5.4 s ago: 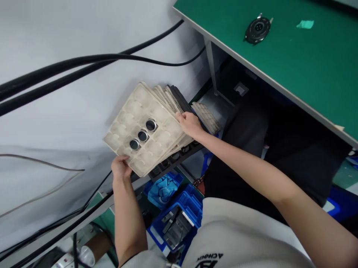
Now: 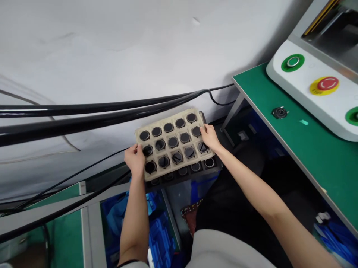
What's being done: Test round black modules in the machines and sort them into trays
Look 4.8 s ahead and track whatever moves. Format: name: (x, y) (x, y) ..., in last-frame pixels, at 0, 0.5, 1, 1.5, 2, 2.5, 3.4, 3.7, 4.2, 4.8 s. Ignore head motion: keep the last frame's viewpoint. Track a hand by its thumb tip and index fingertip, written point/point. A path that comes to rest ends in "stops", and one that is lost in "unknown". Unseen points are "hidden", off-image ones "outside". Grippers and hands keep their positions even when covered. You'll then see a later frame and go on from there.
beige tray full of modules: (173, 142) (211, 138) stops
round black module: (203, 147) (201, 148) (200, 146) (338, 204) outside outside outside outside outside outside
left hand: (139, 146)/(140, 144) (189, 149)/(190, 144) (200, 151)/(199, 142) (336, 217)/(339, 187) outside outside outside outside outside outside
right hand: (198, 127)/(199, 125) (206, 131)/(206, 129) (267, 184)/(262, 182) (311, 229)/(300, 228) outside outside outside outside outside unknown

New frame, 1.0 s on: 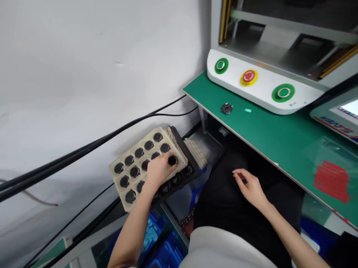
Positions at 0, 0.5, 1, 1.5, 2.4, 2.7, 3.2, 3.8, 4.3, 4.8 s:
round black module: (172, 160) (276, 176) (343, 190) (345, 193) (344, 194) (343, 194) (338, 190) outside outside outside
left hand: (173, 164)/(171, 156) (276, 188)/(276, 160) (341, 205)/(349, 188) (343, 204)/(353, 193) (341, 204)/(354, 193) (340, 203)/(355, 194) (340, 198)/(347, 188) outside outside outside
right hand: (234, 174)/(232, 173) (272, 203)/(266, 205) outside/(357, 218) (348, 169)/(336, 165) (349, 171)/(335, 164) (347, 170)/(336, 166) outside outside outside outside

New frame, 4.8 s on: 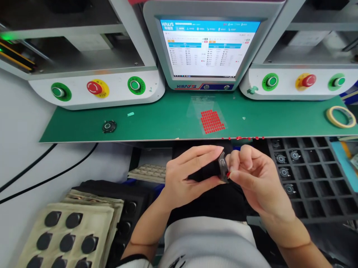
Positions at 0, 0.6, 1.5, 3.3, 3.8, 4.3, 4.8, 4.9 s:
round black module: (223, 167) (219, 169) (205, 163) (210, 169) (216, 186) (217, 183) (217, 176) (218, 178)
small red sticker: (228, 175) (218, 168) (206, 160) hidden hidden hidden hidden hidden
left hand: (224, 180)/(226, 153) (220, 180)/(223, 156) (206, 164)/(212, 162) (209, 169)/(211, 161) (214, 184)/(226, 173) (217, 184)/(228, 172) (219, 179)/(228, 167) (221, 179)/(229, 167)
right hand: (228, 172)/(248, 172) (221, 175)/(235, 164) (221, 164)/(221, 155) (212, 172)/(207, 163) (221, 183)/(214, 176) (222, 178)/(215, 172) (224, 172)/(217, 170) (225, 171)/(220, 168)

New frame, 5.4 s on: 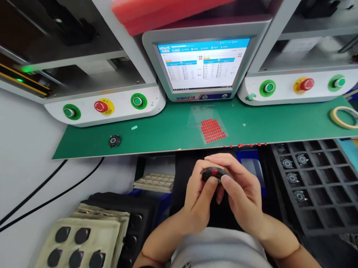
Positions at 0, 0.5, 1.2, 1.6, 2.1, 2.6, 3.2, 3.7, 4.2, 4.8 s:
round black module: (215, 175) (216, 163) (179, 128) stops
round black module: (82, 235) (82, 235) (82, 235) (82, 235) (82, 235) (82, 235) (82, 235) (82, 237) (80, 228) (188, 189)
left hand: (214, 177)/(222, 177) (217, 170)/(223, 160) (179, 126)/(177, 125) (203, 130)/(204, 126) (206, 131)/(210, 128) (207, 131)/(209, 127) (197, 147)/(196, 139) (84, 238)/(81, 237) (91, 223)/(75, 223) (195, 208)/(183, 176)
right hand: (219, 175)/(210, 162) (217, 163)/(212, 154) (214, 120)/(210, 119) (214, 119)/(211, 119) (214, 119)/(212, 119) (213, 115)/(208, 117) unknown

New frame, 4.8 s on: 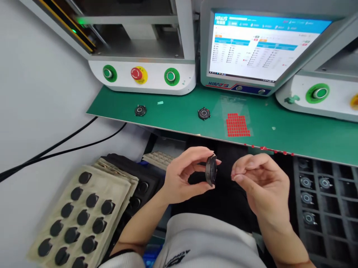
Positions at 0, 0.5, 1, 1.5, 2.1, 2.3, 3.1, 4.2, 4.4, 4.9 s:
round black module: (211, 170) (217, 175) (216, 174) (213, 167) (209, 166) (211, 169) (224, 177) (219, 179) (226, 184) (232, 183)
small red sticker: (233, 179) (222, 181) (220, 179) (215, 170) (211, 161) (216, 167) hidden hidden hidden hidden
left hand: (215, 190)/(214, 156) (218, 185)/(220, 159) (216, 180)/(220, 158) (211, 176)/(218, 157) (211, 160)/(220, 163) (215, 168)/(222, 166) (228, 180)/(236, 172) (218, 178)/(223, 167) (225, 183)/(232, 174) (233, 167)/(233, 178)
right hand: (232, 176)/(248, 170) (221, 182)/(239, 177) (218, 178)/(237, 176) (212, 177)/(225, 160) (238, 166)/(242, 167) (237, 171)/(240, 171) (226, 173)/(223, 165) (233, 175)/(237, 174) (246, 172)/(244, 176) (223, 201)/(260, 174)

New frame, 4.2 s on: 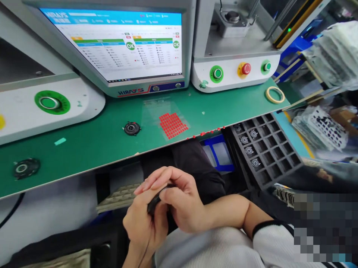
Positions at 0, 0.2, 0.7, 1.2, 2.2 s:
round black module: (157, 201) (161, 203) (155, 206) (157, 200) (201, 110)
left hand: (160, 197)/(159, 184) (167, 198)/(169, 186) (144, 194)/(162, 195) (146, 188)/(162, 189) (131, 135)/(135, 127)
right hand: (155, 197)/(158, 193) (162, 188)/(165, 191) (161, 226)/(161, 191) (162, 222)/(168, 190) (202, 114)/(197, 108)

